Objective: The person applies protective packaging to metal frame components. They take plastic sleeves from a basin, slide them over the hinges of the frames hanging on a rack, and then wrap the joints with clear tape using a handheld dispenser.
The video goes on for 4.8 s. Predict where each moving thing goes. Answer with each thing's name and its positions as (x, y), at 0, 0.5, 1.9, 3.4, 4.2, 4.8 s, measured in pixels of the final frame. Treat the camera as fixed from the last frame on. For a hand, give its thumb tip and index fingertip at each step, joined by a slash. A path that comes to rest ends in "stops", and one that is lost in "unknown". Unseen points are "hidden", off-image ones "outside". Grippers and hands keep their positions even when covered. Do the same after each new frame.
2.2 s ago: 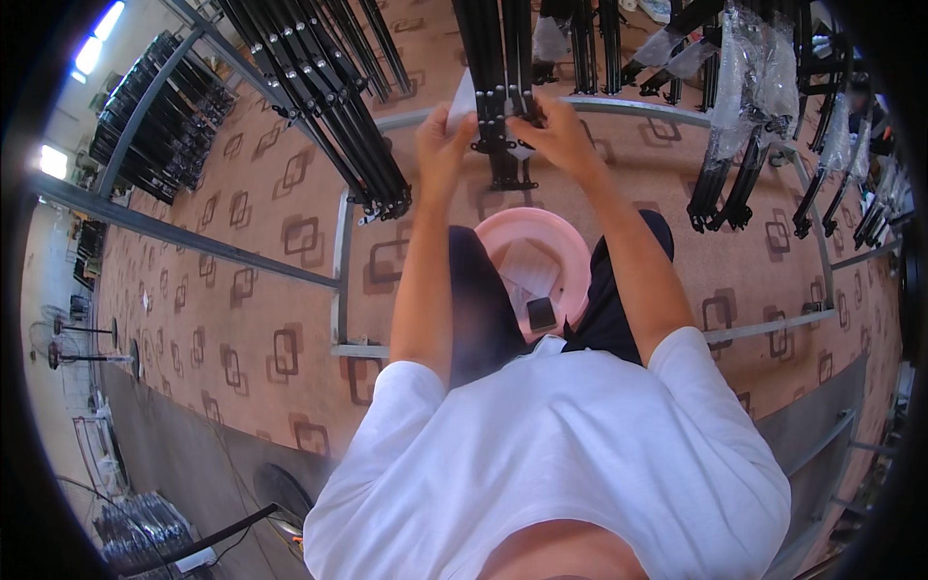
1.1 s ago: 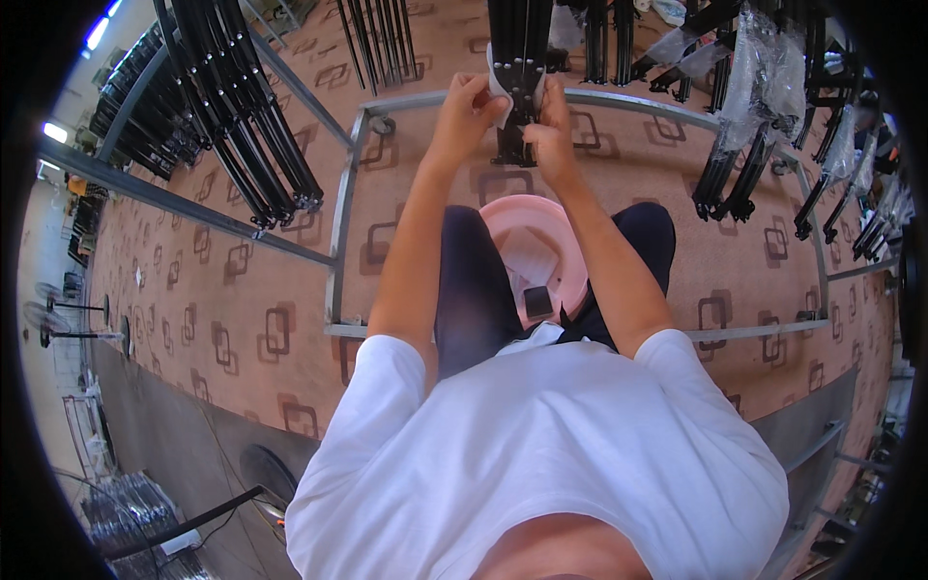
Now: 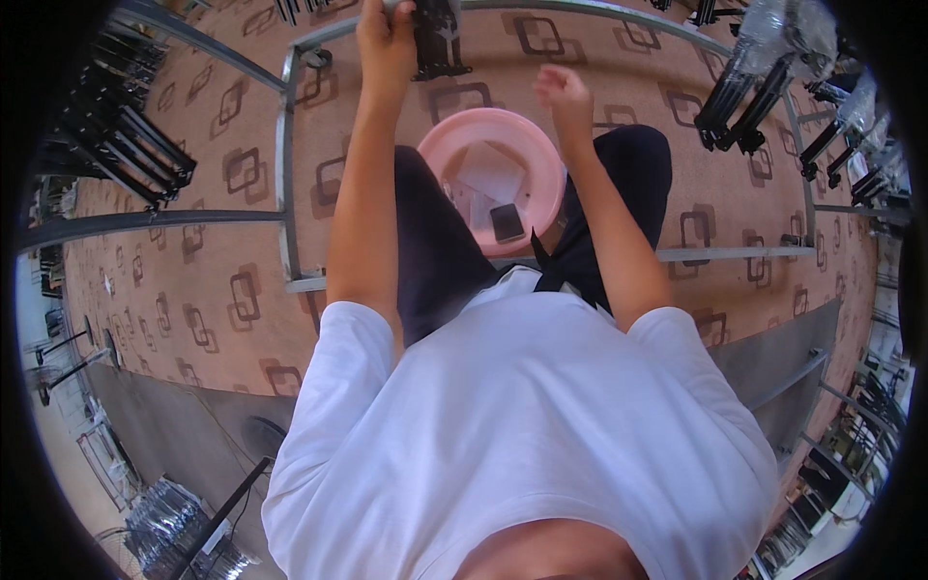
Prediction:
bundle of black metal frames: (432, 14) hidden outside outside outside outside
white protective sheet: (394, 12) hidden outside outside outside outside
roll of clear wrapping film: (477, 212) (483, 207) (294, 44) (233, 31) (283, 35) (298, 39)
left hand: (403, 9)/outside outside (458, 4)/outside (449, 1)/outside outside/(439, 0) outside
right hand: (544, 89)/(539, 70) (491, 217)/(485, 211) outside outside (443, 8)/outside (456, 4)/outside

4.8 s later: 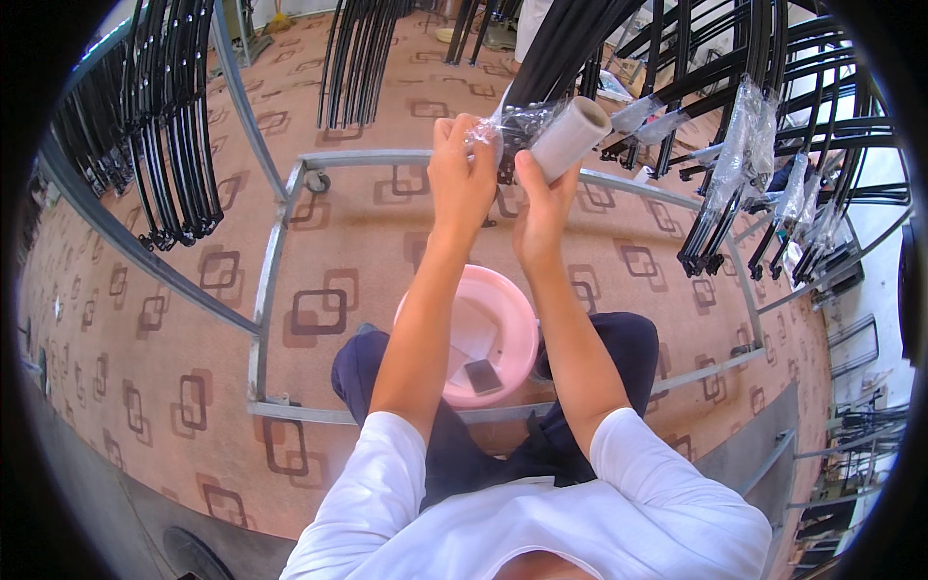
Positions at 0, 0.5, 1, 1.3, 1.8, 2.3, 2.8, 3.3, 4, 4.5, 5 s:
bundle of black metal frames: (551, 58) (551, 58) (532, 46) (526, 43) (531, 51) (549, 50) (561, 54) (554, 73) (546, 47) (525, 54) (517, 29)
white protective sheet: (499, 116) (493, 110) (475, 115) (468, 111) (470, 109) (483, 135) (497, 164) (493, 152) (488, 138) (494, 162) (495, 146)
roll of clear wrapping film: (567, 141) (561, 132) (555, 133) (557, 136) (522, 107) (486, 81) (488, 86) (490, 90) (479, 77) (472, 138) (545, 113)
left hand: (487, 131)/(486, 132) (468, 115)/(466, 118) (503, 120)/(477, 104) (490, 122)/(471, 110) (493, 120)/(473, 111) (490, 125)/(486, 132) (487, 110)/(464, 122) (510, 113)/(501, 86) (475, 77)/(490, 70) (492, 174)/(480, 128) (549, 133)/(524, 93)
right hand: (521, 157)/(552, 131) (521, 142)/(552, 118) (532, 138)/(551, 120) (537, 136)/(558, 116) (532, 82)/(526, 64) (546, 89)/(515, 81) (503, 106)/(497, 72) (487, 140)/(531, 101) (491, 134)/(520, 107) (481, 135)/(501, 116) (493, 129)/(489, 100)

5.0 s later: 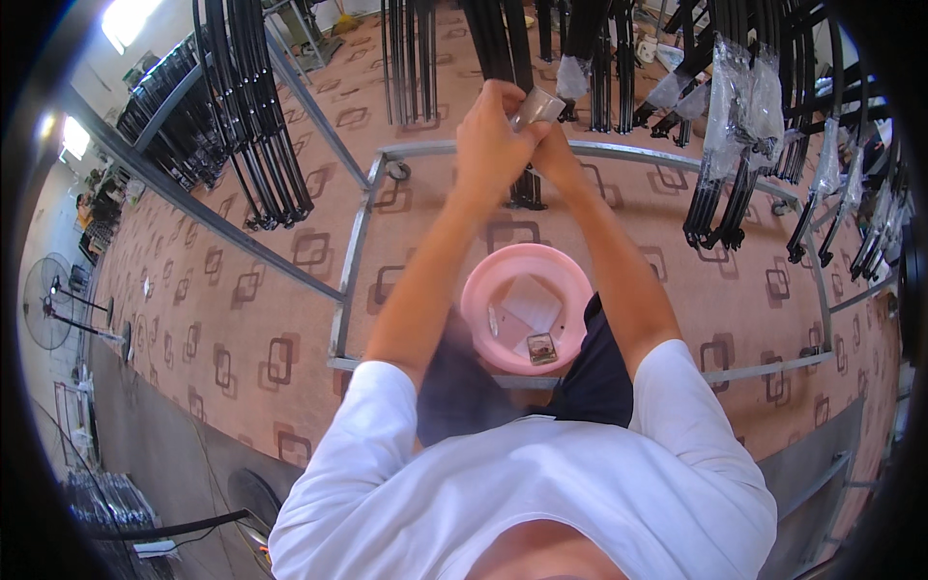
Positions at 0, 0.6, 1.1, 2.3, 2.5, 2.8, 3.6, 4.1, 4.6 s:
bundle of black metal frames: (502, 46) (512, 56) (514, 72) (502, 77) (500, 75) (496, 67) (496, 57) (500, 54) (509, 58)
white protective sheet: (509, 142) (501, 125) (507, 152) (503, 156) (500, 158) (498, 158) (496, 155) (500, 165) (498, 153)
roll of clear wrapping film: (535, 112) (553, 129) (587, 134) (469, 89) (468, 91) (465, 92) (462, 96) (512, 129) (532, 137)
left hand: (541, 128)/(515, 99) (504, 120)/(483, 111) (522, 130)/(526, 124) (518, 131)/(513, 106) (517, 131)/(512, 106) (517, 130)/(504, 107) (474, 116)/(484, 92) (513, 150)/(497, 121) (480, 108)/(468, 97)
right hand: (508, 128)/(502, 104) (538, 129)/(540, 111) (572, 130)/(576, 103) (537, 157)/(517, 142) (518, 159)/(508, 140) (502, 161)/(503, 133) (493, 126)/(503, 110) (502, 128)/(503, 123) (531, 113)/(534, 106)

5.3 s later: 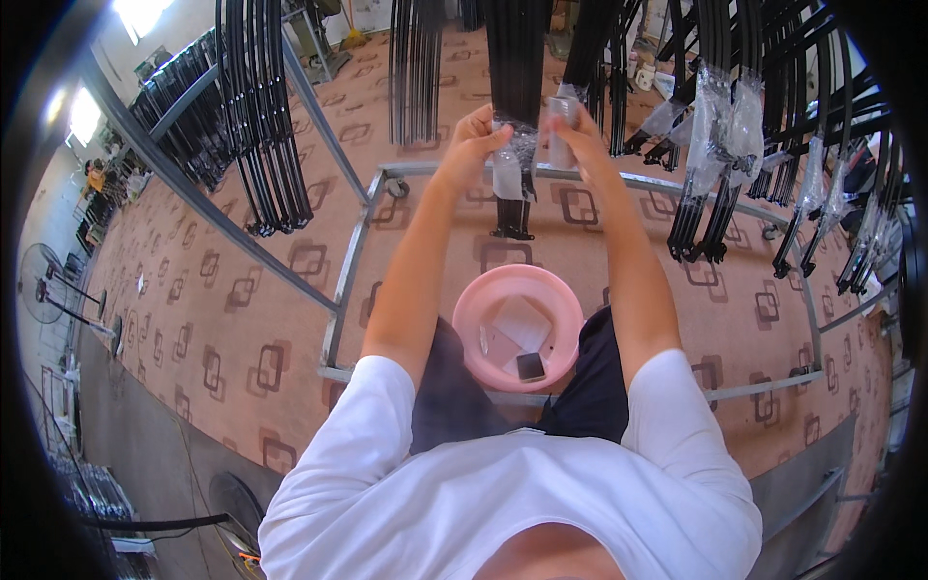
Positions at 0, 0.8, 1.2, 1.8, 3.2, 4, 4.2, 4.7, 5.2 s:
bundle of black metal frames: (516, 70) (478, 71) (482, 68) (499, 80) (485, 78) (493, 102) (490, 97) (511, 89) (502, 85)
white protective sheet: (506, 171) (470, 175) (468, 167) (482, 150) (467, 165) (472, 164) (473, 164) (491, 170) (482, 169)
roll of clear wrapping film: (563, 128) (434, 144) (428, 147) (504, 193) (447, 148) (485, 221) (506, 217) (531, 151) (461, 148)
left hand: (513, 128)/(521, 115) (462, 165)/(455, 142) (450, 164)/(448, 143) (488, 214)/(487, 183) (449, 155)/(465, 153) (470, 229)/(468, 214) (457, 173)/(478, 170) (464, 159)/(495, 171) (457, 157)/(451, 141)
right hand: (549, 121)/(548, 113) (464, 133)/(449, 131) (469, 167)/(474, 156) (481, 211)/(494, 175) (477, 154)/(462, 150) (459, 232)/(479, 208) (485, 221)/(498, 206) (510, 169)/(511, 138) (485, 160)/(470, 149)

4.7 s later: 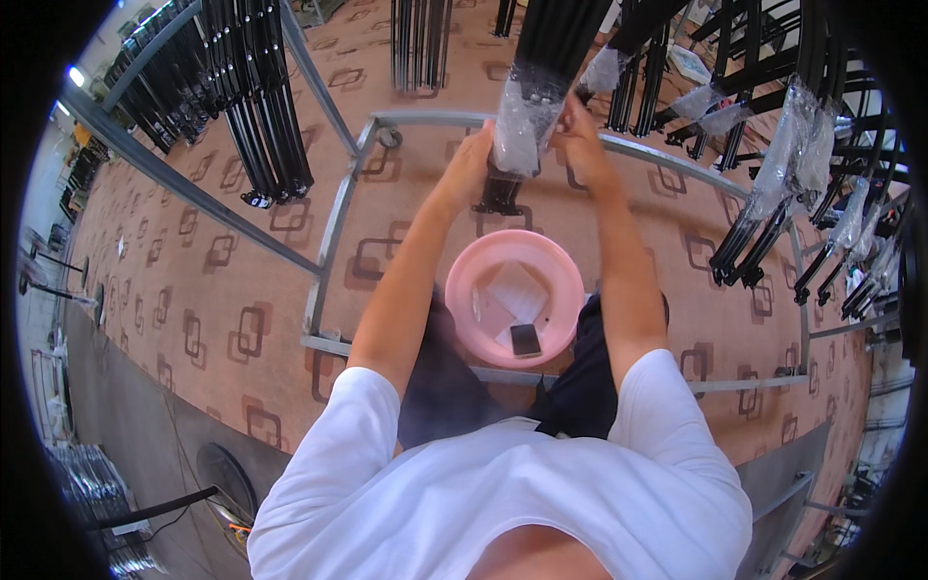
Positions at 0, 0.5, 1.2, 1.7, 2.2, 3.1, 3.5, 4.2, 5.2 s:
bundle of black metal frames: (551, 43) (538, 37) (543, 52) (537, 42) (551, 40) (565, 45) (572, 42) (577, 38) (593, 45)
white protective sheet: (515, 136) (502, 133) (507, 120) (500, 108) (511, 123) (527, 128) (534, 127) (538, 117) (547, 126)
roll of clear wrapping film: (563, 119) (480, 106) (464, 115) (476, 172) (556, 169) (590, 171) (597, 180) (573, 248) (693, 122)
left hand: (485, 121)/(519, 138) (476, 117)/(470, 97) (471, 114)/(474, 119) (473, 176)/(469, 165) (515, 135)/(524, 126) (561, 182)/(517, 129) (567, 175)/(521, 128) (562, 158)/(522, 126) (566, 167)/(540, 137)
right hand: (537, 136)/(539, 99) (507, 123)/(489, 108) (498, 159)/(517, 123) (496, 156)/(544, 108) (544, 167)/(555, 140) (559, 162)/(568, 139) (568, 150)/(587, 145) (552, 215)/(557, 199) (745, 86)/(724, 94)

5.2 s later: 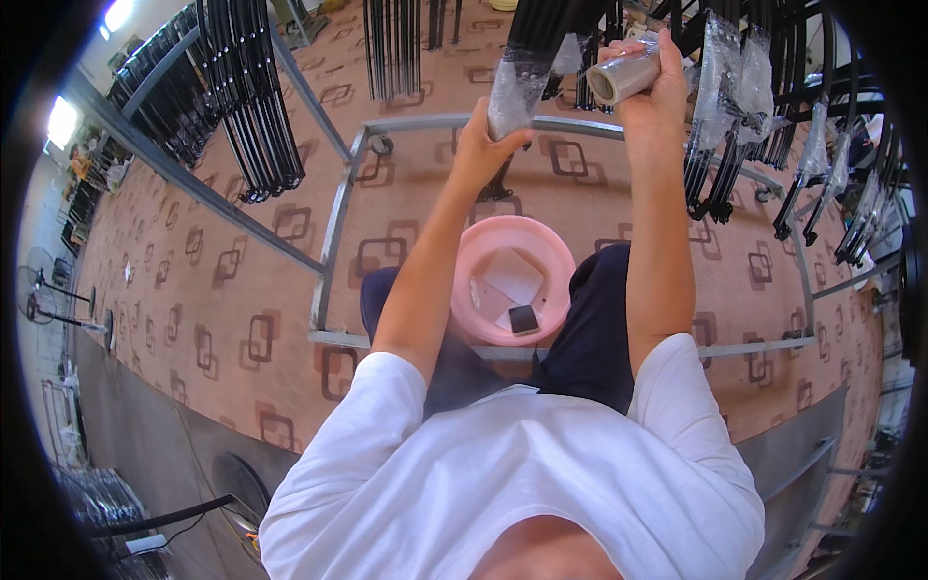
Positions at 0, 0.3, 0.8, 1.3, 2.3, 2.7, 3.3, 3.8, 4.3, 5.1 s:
bundle of black metal frames: (536, 29) (555, 31) (539, 25) (529, 8) (546, 19) stops
white protective sheet: (508, 101) (524, 101) (510, 98) (501, 105) (520, 50) stops
roll of clear wrapping film: (626, 74) (656, 129) (676, 198) (625, 236) (593, 247) (522, 296) (492, 306) (491, 310) stops
white protective sheet: (512, 277) (512, 277) (512, 277) (512, 277) (512, 277) (512, 277) (512, 277) (508, 278) (504, 279) (329, 134)
bundle of black metal frames: (244, 84) (244, 84) (244, 84) (244, 84) (244, 84) (244, 84) (244, 84) (244, 84) (244, 84) (253, 55)
left hand: (529, 134)/(505, 113) (543, 132)/(523, 108) (526, 120)/(502, 106) (526, 133)/(506, 95) (498, 290)/(508, 282) (490, 260)/(499, 247) (466, 226)/(467, 202) (471, 240)/(482, 219) (471, 223)/(478, 204) (270, 56)/(267, 40)
right hand: (664, 33)/(651, 46) (702, 81)/(680, 88) (709, 161)/(689, 145) (630, 206)/(625, 207) (595, 236)/(586, 235) (526, 286)/(534, 277) (492, 316)/(501, 308) (505, 313)/(509, 305) (504, 261)/(498, 257) (287, 114)/(292, 118)

